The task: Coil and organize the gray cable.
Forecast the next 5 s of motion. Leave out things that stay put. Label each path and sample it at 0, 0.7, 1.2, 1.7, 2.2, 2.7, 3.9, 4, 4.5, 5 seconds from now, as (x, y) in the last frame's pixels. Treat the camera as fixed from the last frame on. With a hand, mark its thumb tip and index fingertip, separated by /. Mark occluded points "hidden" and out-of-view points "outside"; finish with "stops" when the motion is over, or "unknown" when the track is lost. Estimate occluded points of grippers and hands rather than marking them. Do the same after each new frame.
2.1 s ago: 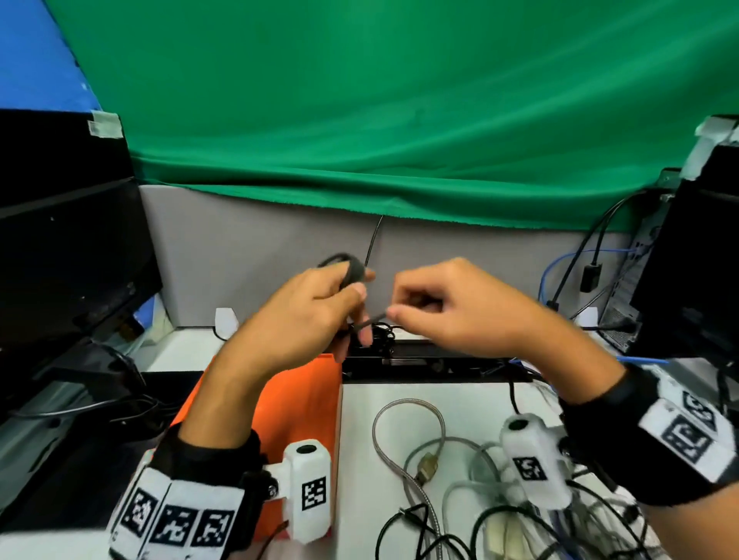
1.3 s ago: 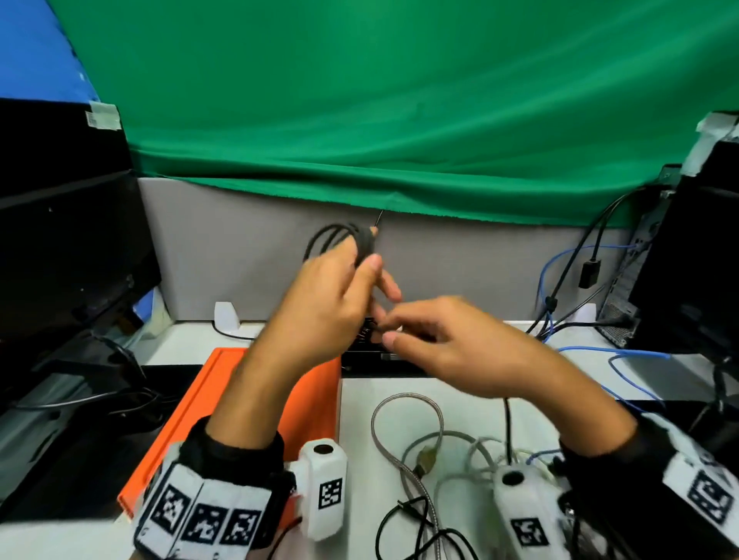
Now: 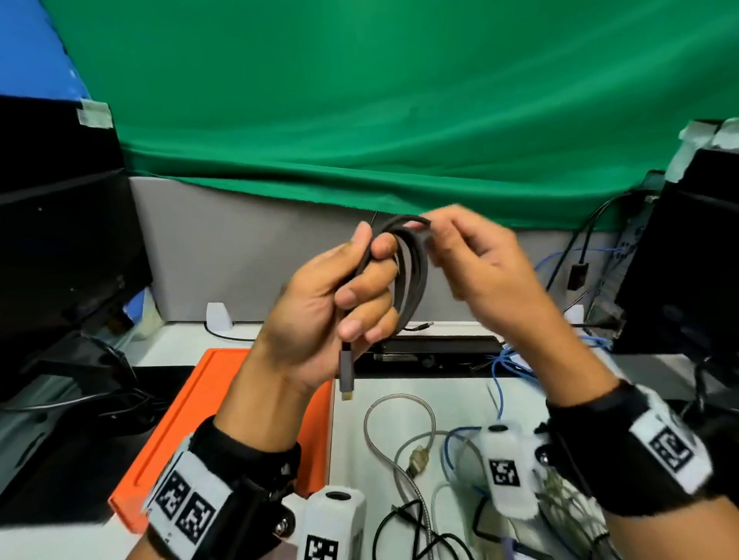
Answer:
dark gray cable: (404, 268) (357, 253) (399, 305) (342, 229) (414, 269) (409, 267) (411, 292) (413, 292) (401, 306) (398, 324)
left hand: (370, 230)/(390, 254) (335, 201)/(363, 225) (414, 280)/(411, 332) (363, 222)/(384, 213) (385, 244)/(429, 275) (393, 234)/(397, 285) (418, 283)/(389, 272) (423, 284)/(398, 265) (413, 295)/(394, 328) (406, 249)/(410, 292)
right hand: (437, 215)/(411, 226) (379, 298)/(375, 346) (436, 256)/(453, 294) (365, 374)/(373, 396) (436, 234)/(427, 246) (417, 267)/(377, 286) (436, 258)/(437, 300) (437, 255)/(432, 296) (423, 267)/(418, 299) (415, 264)/(401, 304)

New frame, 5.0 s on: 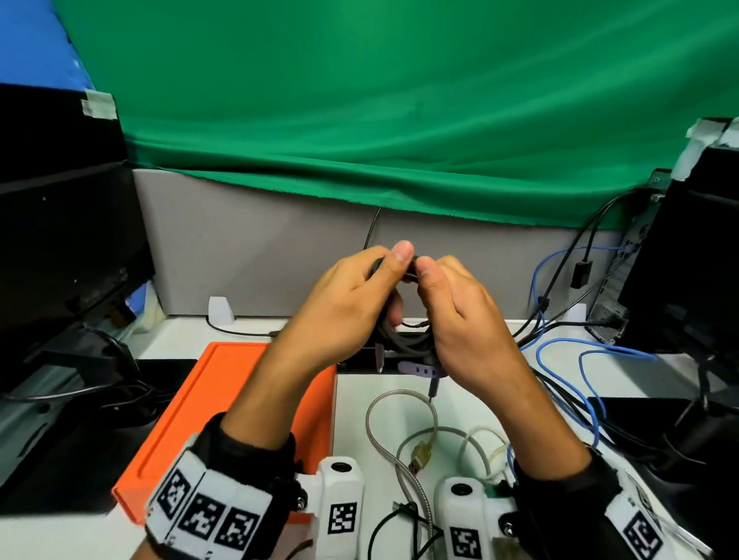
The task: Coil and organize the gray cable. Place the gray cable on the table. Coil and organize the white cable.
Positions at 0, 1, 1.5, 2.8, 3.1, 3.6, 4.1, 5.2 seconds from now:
dark gray cable: (404, 318) (408, 304) (406, 275) (408, 285) (417, 293) (410, 309) (405, 321) (405, 321)
white spiral-wrapped cable: (402, 440) (402, 440) (402, 440) (402, 440) (402, 440) (402, 440) (402, 440) (439, 298)
left hand: (414, 243)/(417, 287) (410, 240)/(378, 287) (390, 223)/(374, 269) (398, 277)/(382, 286) (395, 302)/(378, 281) unknown
right hand: (422, 258)/(408, 298) (460, 249)/(448, 249) (448, 242)/(394, 276) (445, 284)/(427, 275) (445, 294)/(432, 289) unknown

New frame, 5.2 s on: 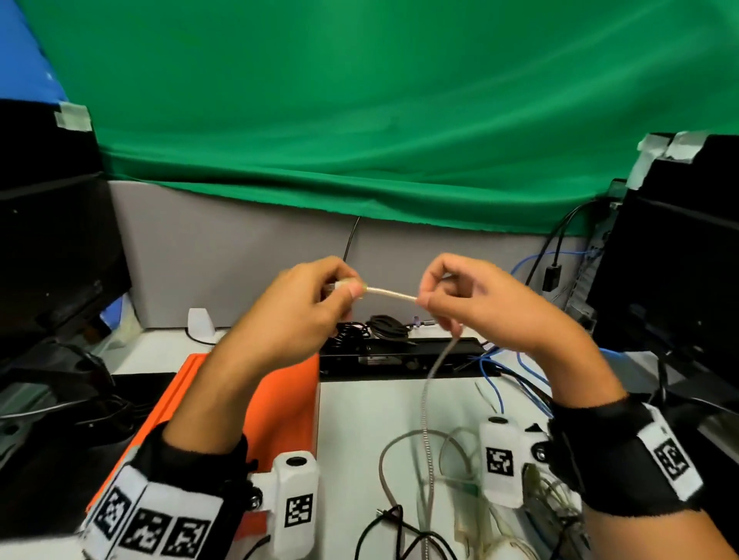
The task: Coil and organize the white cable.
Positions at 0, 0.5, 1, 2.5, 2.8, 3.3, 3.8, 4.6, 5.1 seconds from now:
white spiral-wrapped cable: (416, 303) (410, 276) (322, 251) (382, 304) (257, 210) (350, 264) (323, 230) (272, 226) (344, 312)
left hand: (360, 286)/(361, 300) (369, 256)/(365, 291) (258, 200)/(297, 184) (360, 285)/(350, 324) (203, 168)/(225, 192) (325, 216)/(351, 240) (349, 244)/(369, 228) (269, 190)/(314, 182) (357, 269)/(353, 319)
right hand: (416, 302)/(422, 298) (412, 271)/(414, 277) (361, 306)/(331, 312) (400, 358)/(416, 344) (426, 392)/(426, 374) (399, 248)/(380, 266) (356, 347)/(359, 354) (341, 357)/(348, 376) (363, 290)/(363, 265)

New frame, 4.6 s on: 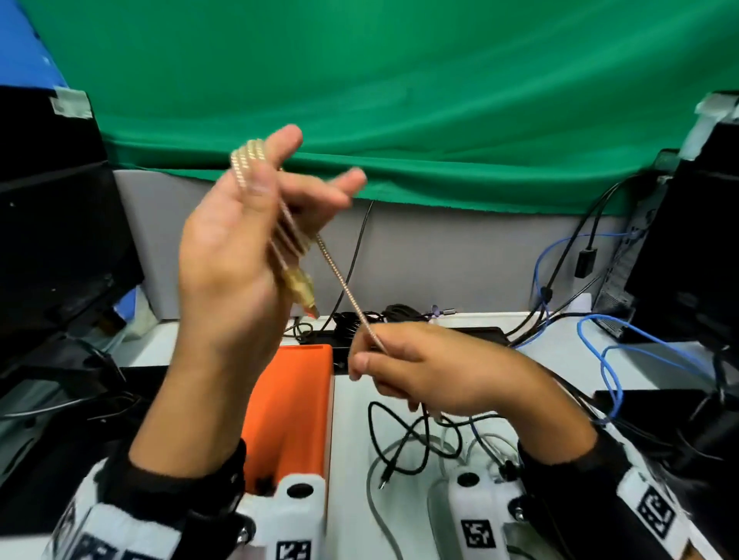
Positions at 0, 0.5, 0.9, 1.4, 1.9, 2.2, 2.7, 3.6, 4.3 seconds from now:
white spiral-wrapped cable: (277, 214) (357, 307) (390, 316) (388, 297) (384, 293) (391, 299) (405, 309) (397, 269) (396, 271)
left hand: (265, 173)/(316, 161) (368, 262)/(364, 320) (391, 243)/(391, 286) (384, 304)/(364, 307) (408, 273)/(379, 283) (386, 270)/(370, 284) (380, 289)/(400, 266) (365, 219)/(386, 237) (359, 223)/(375, 215)
right hand: (353, 358)/(361, 378) (376, 286)/(375, 257) (397, 248)/(390, 279) (398, 255)/(394, 264) (400, 251)/(390, 268) (391, 260)/(386, 272) (397, 266)/(381, 275) (414, 243)/(405, 226) (406, 265)/(371, 249)

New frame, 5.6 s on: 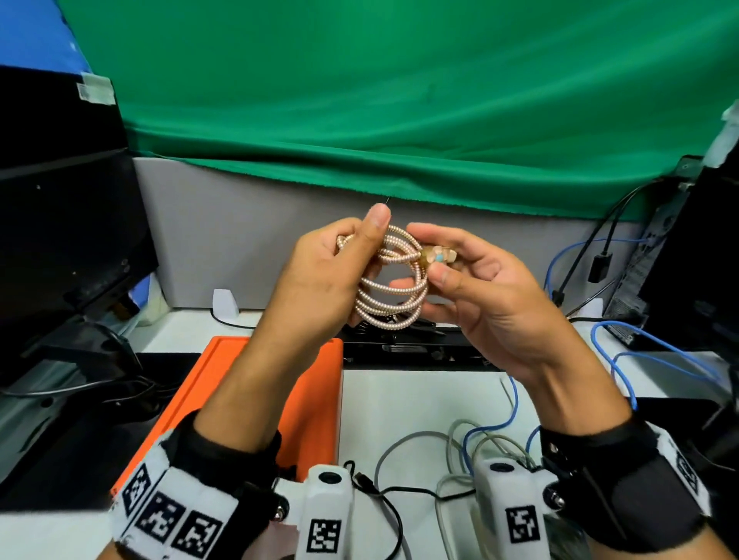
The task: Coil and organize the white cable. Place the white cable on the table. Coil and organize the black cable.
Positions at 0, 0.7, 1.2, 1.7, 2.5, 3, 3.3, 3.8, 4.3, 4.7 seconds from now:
white spiral-wrapped cable: (390, 277) (442, 289) (450, 304) (458, 319) stops
thin black cable: (379, 492) (379, 492) (379, 492) (379, 492) (400, 382) (385, 294) (369, 281) (391, 328) (392, 348) (407, 297)
left hand: (387, 213)/(391, 261) (387, 255)/(379, 255) unknown
right hand: (429, 275)/(410, 233) (462, 275)/(457, 270) unknown

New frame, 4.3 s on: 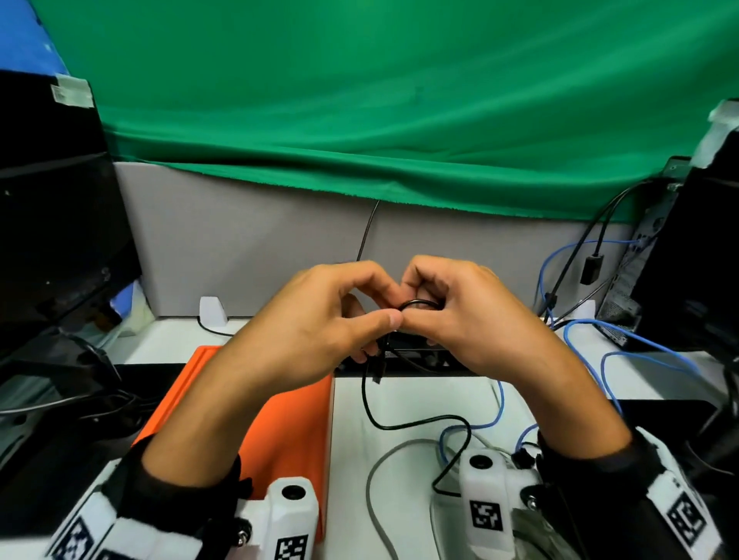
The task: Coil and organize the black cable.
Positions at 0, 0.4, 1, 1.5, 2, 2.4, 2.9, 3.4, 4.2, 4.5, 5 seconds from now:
thin black cable: (381, 358) (395, 304) (350, 261) (354, 284) (378, 293) (389, 259) (334, 317) (390, 291) (435, 280) (413, 252) (331, 273)
left hand: (406, 314)/(405, 309) (364, 267)/(381, 289) (277, 181)/(319, 180) (343, 224)/(372, 244) (356, 251)/(387, 266) (298, 217)/(330, 218) (311, 219)/(317, 242) (360, 283)/(351, 325) (406, 266)/(370, 317) (340, 230)/(338, 297) (331, 216)/(362, 203)
right hand: (387, 314)/(408, 308) (425, 257)/(425, 270) (360, 339)/(350, 355) (423, 327)/(435, 348) (422, 277)/(432, 307) (452, 314)/(458, 334) (359, 286)/(337, 262) (428, 272)/(417, 280) (461, 261)/(448, 282) (499, 266)/(466, 270) (340, 334)/(339, 363)

